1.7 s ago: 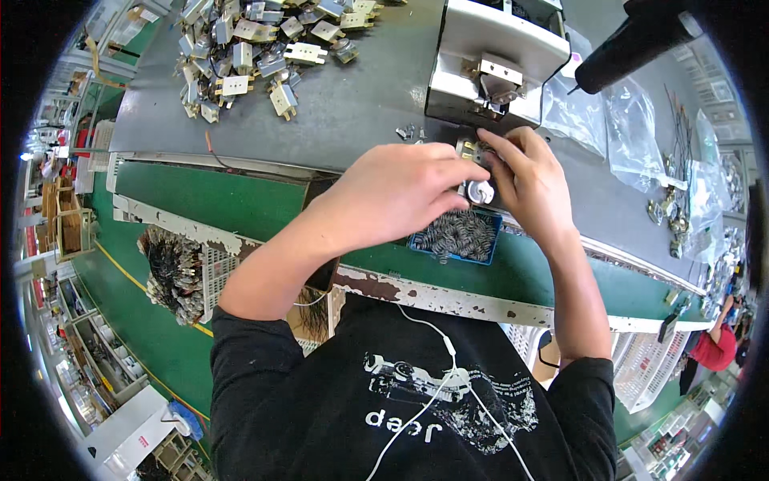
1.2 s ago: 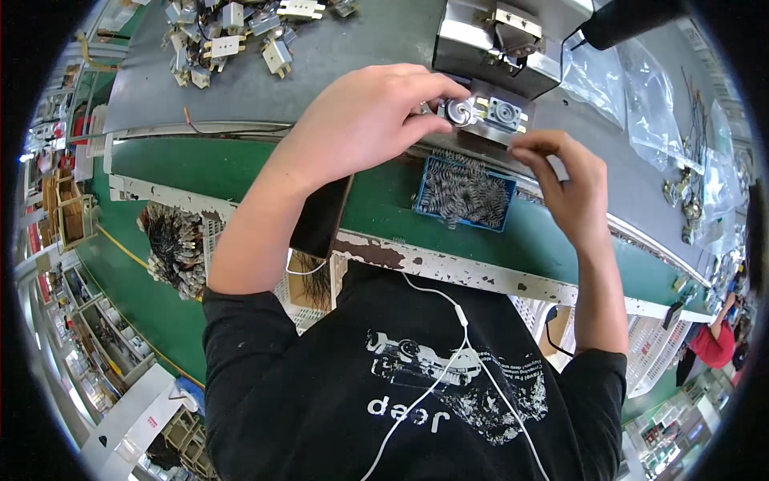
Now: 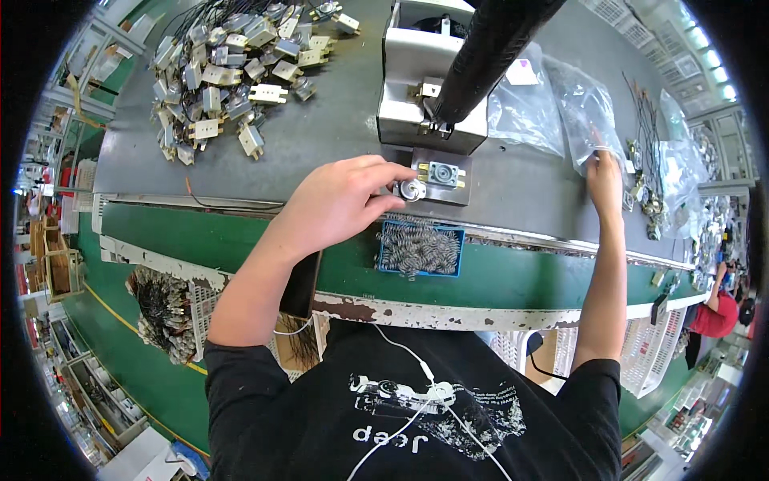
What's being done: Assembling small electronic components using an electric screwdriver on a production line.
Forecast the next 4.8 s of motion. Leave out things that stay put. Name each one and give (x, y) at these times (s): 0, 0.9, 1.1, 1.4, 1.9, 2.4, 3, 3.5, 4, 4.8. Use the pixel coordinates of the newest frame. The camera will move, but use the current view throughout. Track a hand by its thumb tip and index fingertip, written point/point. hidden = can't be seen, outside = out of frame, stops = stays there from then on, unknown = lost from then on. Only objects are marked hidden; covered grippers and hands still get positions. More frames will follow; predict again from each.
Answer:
black electric screwdriver: (493, 48) (493, 48) (493, 48) (493, 48) (493, 48) (493, 48) (493, 48) (553, 77) (548, 78) (548, 116)
round metal thermostat cap with wire: (412, 189) (418, 178) (416, 177) (408, 180) (411, 180) (433, 183) (430, 174) (452, 173) stops
left hand: (396, 205)/(409, 177) (400, 194)/(413, 166) (399, 192)/(411, 164) (394, 196)/(404, 168) (396, 194)/(409, 167) (414, 200)/(429, 170) (415, 190)/(426, 160) (437, 184)/(445, 163) (434, 185)/(441, 165) (441, 186)/(438, 167)
right hand: (594, 160)/(593, 139) (591, 180)/(593, 171) (515, 184)/(509, 168) (467, 183)/(464, 169) (459, 167)/(458, 159) (452, 196)/(444, 153) (493, 162)/(498, 125) (525, 13)/outside (582, 55)/outside (509, 78)/(541, 31)

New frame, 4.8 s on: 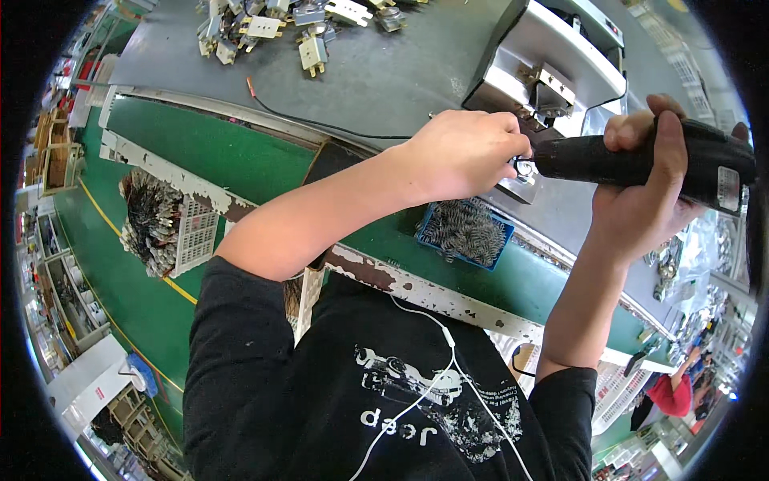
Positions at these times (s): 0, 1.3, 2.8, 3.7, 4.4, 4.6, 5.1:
black electric screwdriver: (643, 159) (629, 132) (672, 111) (655, 74) (654, 160) (652, 154) (651, 166)
right hand: (650, 118)/(685, 95) (620, 88)/(639, 51) unknown

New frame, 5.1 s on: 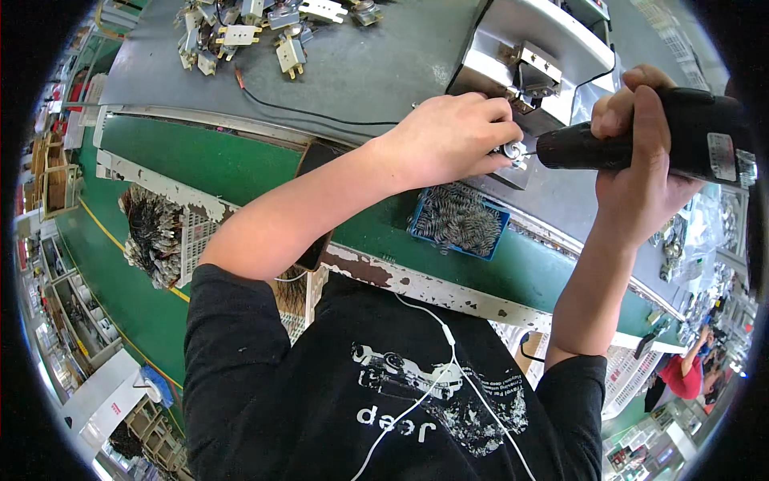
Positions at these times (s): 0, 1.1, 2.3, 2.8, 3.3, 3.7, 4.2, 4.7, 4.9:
black electric screwdriver: (646, 141) (646, 128) (655, 80) stops
round metal thermostat cap with wire: hidden hidden hidden hidden hidden (597, 185) (515, 152) stops
rectangular thermostat base with brass tabs: hidden hidden hidden hidden hidden (579, 175) (500, 143) stops
left hand: (501, 165)/(507, 139) (496, 161)/(517, 144) (194, 170)/(172, 158) (328, 138)/(314, 106) (398, 138)/(422, 98) (384, 109)/(403, 91) (442, 140)/(434, 128) (442, 137)/(434, 125) (470, 162)/(482, 139)
right hand: (640, 92)/(634, 73) (627, 83)/(675, 45) (681, 174)/(745, 211) (425, 169)/(403, 128) (523, 293)/(505, 263) (572, 198)/(577, 162) (519, 170)/(520, 142) stops

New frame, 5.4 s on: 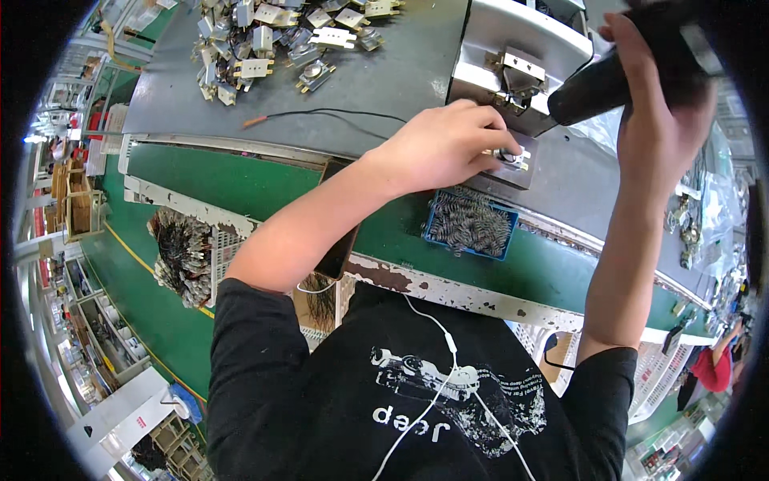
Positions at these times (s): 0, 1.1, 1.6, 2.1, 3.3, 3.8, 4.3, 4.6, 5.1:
black electric screwdriver: (631, 70) (631, 120) (632, 136) (622, 115) (674, 166) (660, 151) (606, 94) stops
left hand: (494, 166)/(510, 152) (498, 163)/(515, 152) (498, 165)/(515, 152) (497, 166)/(515, 153) (527, 122)/(522, 108) (508, 151)/(515, 127) (498, 168)/(496, 145) stops
right hand: (628, 30)/(658, 4) (604, 82)/(611, 70) (606, 79)/(645, 75) (600, 136)/(586, 66) (708, 150)/(692, 74) (670, 103)/(674, 60) (558, 66)/(597, 15) (548, 82)/(600, 17) (568, 79)/(606, 4)

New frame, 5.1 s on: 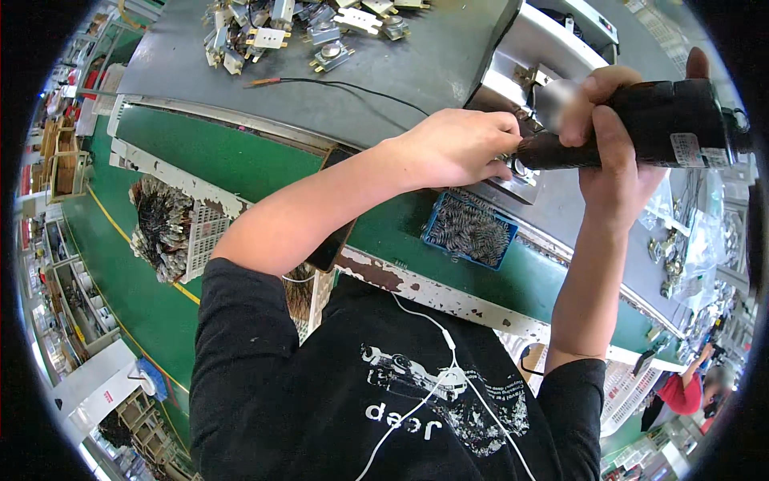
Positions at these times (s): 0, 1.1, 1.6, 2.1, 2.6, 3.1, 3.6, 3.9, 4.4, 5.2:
black electric screwdriver: (625, 132) (629, 129) (646, 143) (620, 80) stops
round metal thermostat cap with wire: (518, 166) (515, 168) (522, 163) (493, 164) (498, 169) (481, 158) (490, 163) stops
left hand: (507, 178)/(505, 151) (506, 177)/(505, 153) (513, 175)/(516, 153) (474, 173)/(492, 149) (481, 179)/(494, 156) (467, 174)/(486, 148) (473, 177)/(493, 150) (477, 176)/(491, 152) (481, 175)/(494, 150) (476, 170)/(490, 147)
right hand: (602, 110)/(648, 49) (572, 108)/(575, 89) (622, 111)/(663, 62) (555, 172)/(569, 144) (514, 206)/(520, 193) (604, 218)/(598, 209) (631, 180)/(642, 175) (632, 187)/(642, 185) (639, 212)/(645, 209) (530, 178)/(532, 167)

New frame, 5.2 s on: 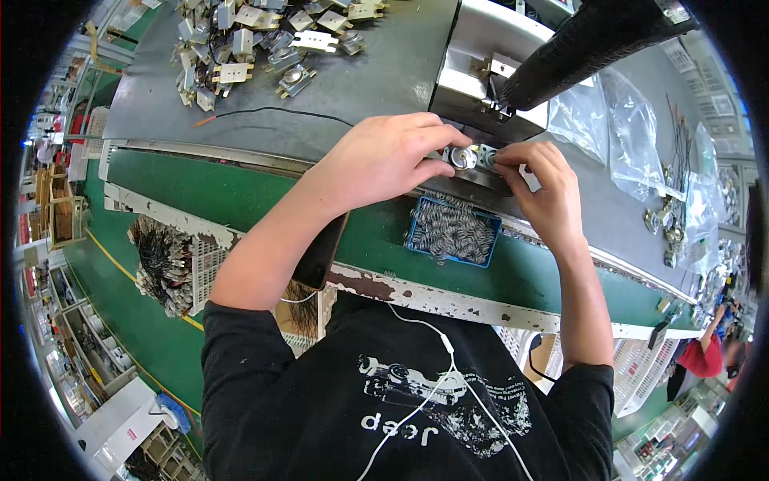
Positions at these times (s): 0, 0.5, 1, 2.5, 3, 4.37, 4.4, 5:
black electric screwdriver: (586, 48) (586, 48) (630, 82) (612, 127) (610, 131) (591, 90) (589, 87) (577, 77)
round metal thermostat cap with wire: (463, 156) (465, 154) (494, 155) stops
left hand: (448, 171)/(459, 145) (454, 168)/(470, 141) (485, 171)/(495, 146) (491, 172)/(489, 147) (492, 172)/(490, 147) (488, 170)/(483, 145) stops
right hand: (506, 170)/(506, 158) (554, 136)/(589, 112) unknown

